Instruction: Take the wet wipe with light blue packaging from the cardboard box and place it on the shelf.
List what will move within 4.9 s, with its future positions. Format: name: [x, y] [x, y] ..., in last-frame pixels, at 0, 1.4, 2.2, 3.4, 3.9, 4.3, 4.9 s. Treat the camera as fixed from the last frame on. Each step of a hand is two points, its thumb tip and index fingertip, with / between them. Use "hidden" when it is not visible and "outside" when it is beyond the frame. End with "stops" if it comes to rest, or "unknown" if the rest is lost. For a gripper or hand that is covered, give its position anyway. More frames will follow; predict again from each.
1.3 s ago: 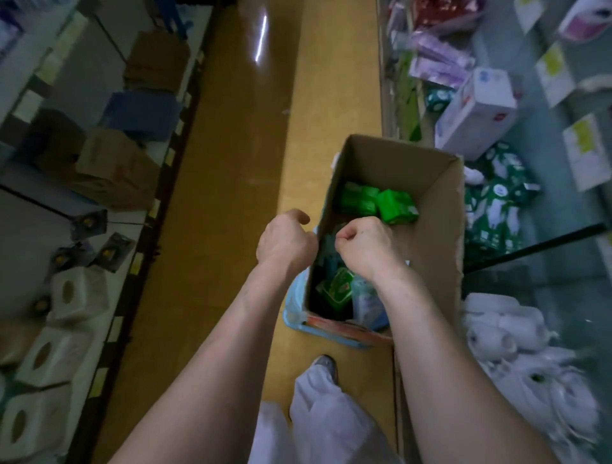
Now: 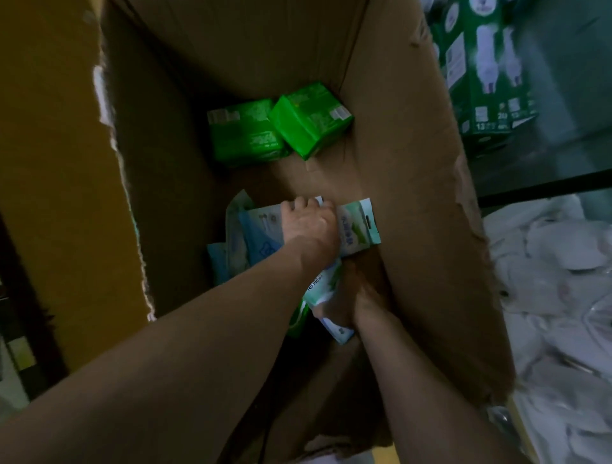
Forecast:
light blue wet wipe pack: [328, 297] [85, 420] hidden hidden hidden hidden hidden
right hand: [306, 304]/[335, 258] [38, 386]/[42, 354] unknown

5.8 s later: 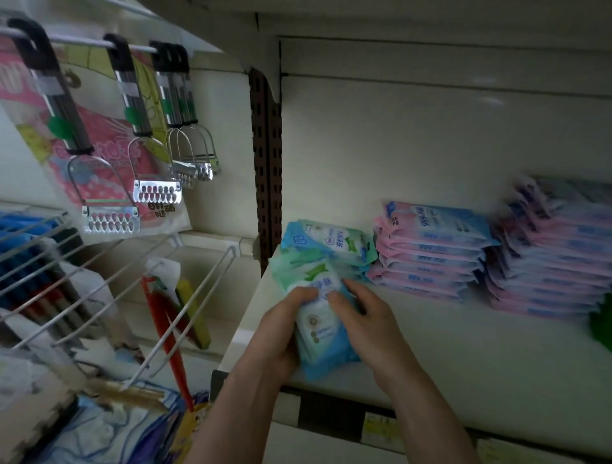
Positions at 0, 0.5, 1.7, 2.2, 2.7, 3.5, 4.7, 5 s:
light blue wet wipe pack: [298, 314] [278, 314] [286, 322] [297, 309] [298, 308] [300, 306] [323, 226] [321, 236]
light blue wet wipe pack: [318, 316] [290, 306] [297, 303] [310, 295] [269, 275] [306, 287] [322, 208] [321, 217]
light blue wet wipe pack: [327, 238] [327, 238] [320, 243] [280, 263] [319, 297] [317, 245] [326, 250] [326, 250]
left hand: [321, 294]/[333, 286] [281, 280]/[301, 277] [286, 285]/[301, 279] [273, 256]/[304, 261] [289, 272]/[315, 269] [282, 263]/[304, 261] [310, 219]/[318, 219] [307, 234]/[308, 230]
right hand: [331, 286]/[330, 278] [315, 296]/[314, 296] [312, 264]/[317, 230] [299, 271]/[260, 249] [281, 300]/[291, 259] [324, 252]/[303, 229] [338, 239]/[315, 193] [335, 251]/[316, 204]

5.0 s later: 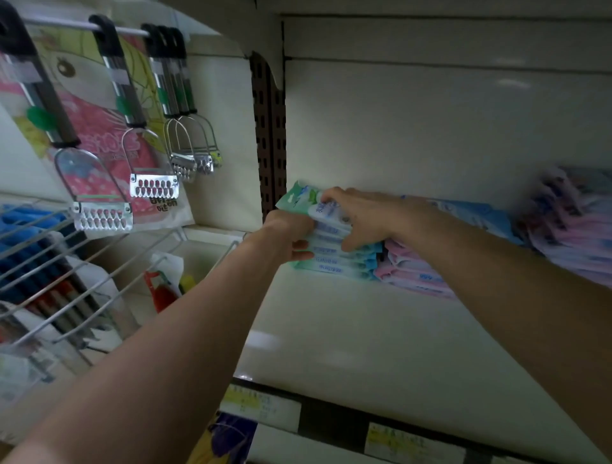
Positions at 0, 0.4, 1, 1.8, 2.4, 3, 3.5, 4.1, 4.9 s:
left hand: [311, 230]/[313, 226] [310, 230]/[304, 174] [327, 224]/[324, 200] [328, 241]/[316, 219] [392, 402]/[400, 381] outside unknown
right hand: [341, 248]/[321, 198] [347, 241]/[338, 214] [356, 223]/[342, 212] [362, 238]/[349, 230] [436, 450]/[420, 455] outside unknown

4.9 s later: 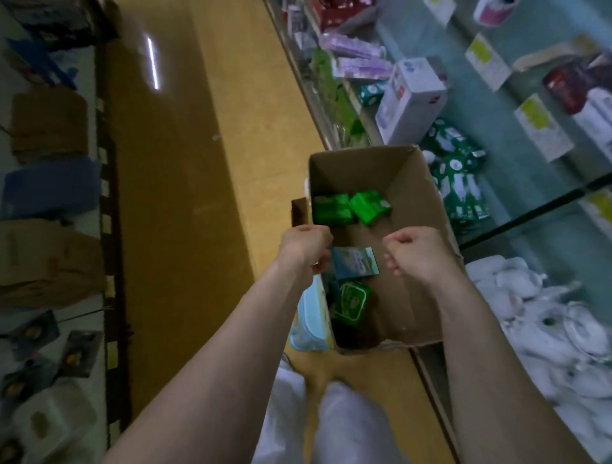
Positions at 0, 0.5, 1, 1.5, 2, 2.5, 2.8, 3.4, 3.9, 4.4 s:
light blue wet wipe pack: hidden hidden [331, 255] [339, 263] [347, 239] [289, 228] [150, 300] outside hidden hidden
light blue wet wipe pack: [350, 262] [350, 262] [360, 254] [365, 271] [375, 241] [328, 206] [189, 261] hidden hidden hidden
left hand: [327, 238]/[331, 233] [352, 253]/[341, 246] [343, 277]/[339, 252] [345, 264]/[329, 254] [352, 232]/[341, 235] [294, 218]/[290, 220] [146, 280]/[142, 284] unknown
right hand: [387, 241]/[380, 249] [370, 275]/[366, 262] [363, 272]/[352, 244] [368, 274]/[371, 257] [374, 244]/[377, 245] [332, 206]/[336, 208] [191, 265]/[206, 259] unknown

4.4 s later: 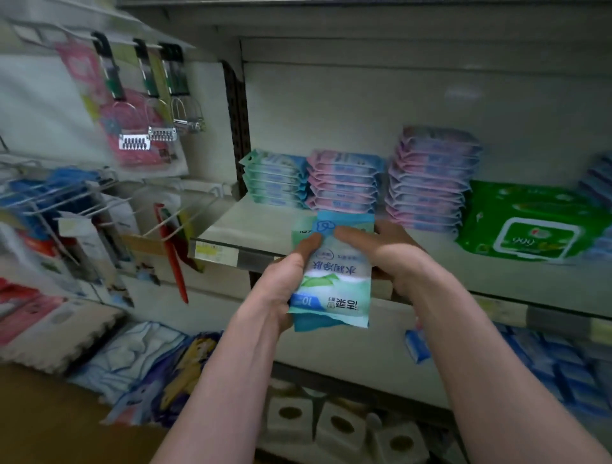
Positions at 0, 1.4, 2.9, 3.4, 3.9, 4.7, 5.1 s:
light blue wet wipe pack: [306, 279] [260, 187] [270, 150] [273, 151] [276, 150] [276, 150] hidden
light blue wet wipe pack: [337, 270] [270, 176] [273, 140] [277, 141] [275, 142] [275, 142] hidden
left hand: [327, 238]/[335, 258] [243, 165]/[268, 165] [260, 155]/[259, 132] [266, 150]/[273, 134] [272, 161]/[272, 144] [369, 274]/[374, 262] [393, 377]/[402, 363]
right hand: [330, 230]/[335, 230] [283, 177]/[289, 172] [285, 151]/[284, 143] [287, 152]/[285, 140] [294, 166]/[290, 157] [392, 291]/[387, 283] [404, 419]/[405, 412]

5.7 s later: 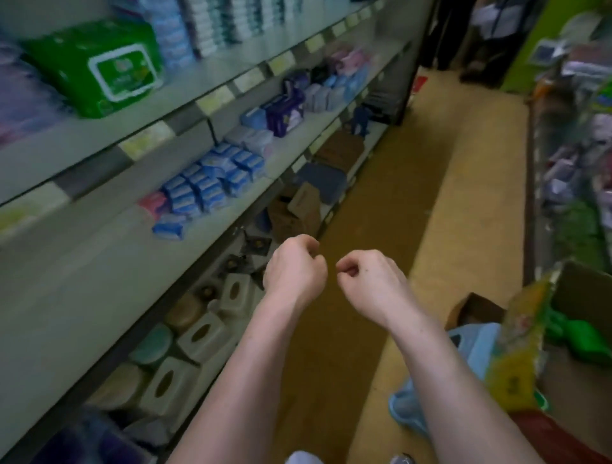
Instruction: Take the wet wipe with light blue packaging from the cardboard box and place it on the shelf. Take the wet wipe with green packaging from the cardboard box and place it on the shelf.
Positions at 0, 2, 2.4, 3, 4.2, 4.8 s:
light blue wet wipe pack: hidden hidden [533, 378] [586, 301] outside outside
green wet wipe pack with lid: hidden hidden [548, 398] outside outside outside

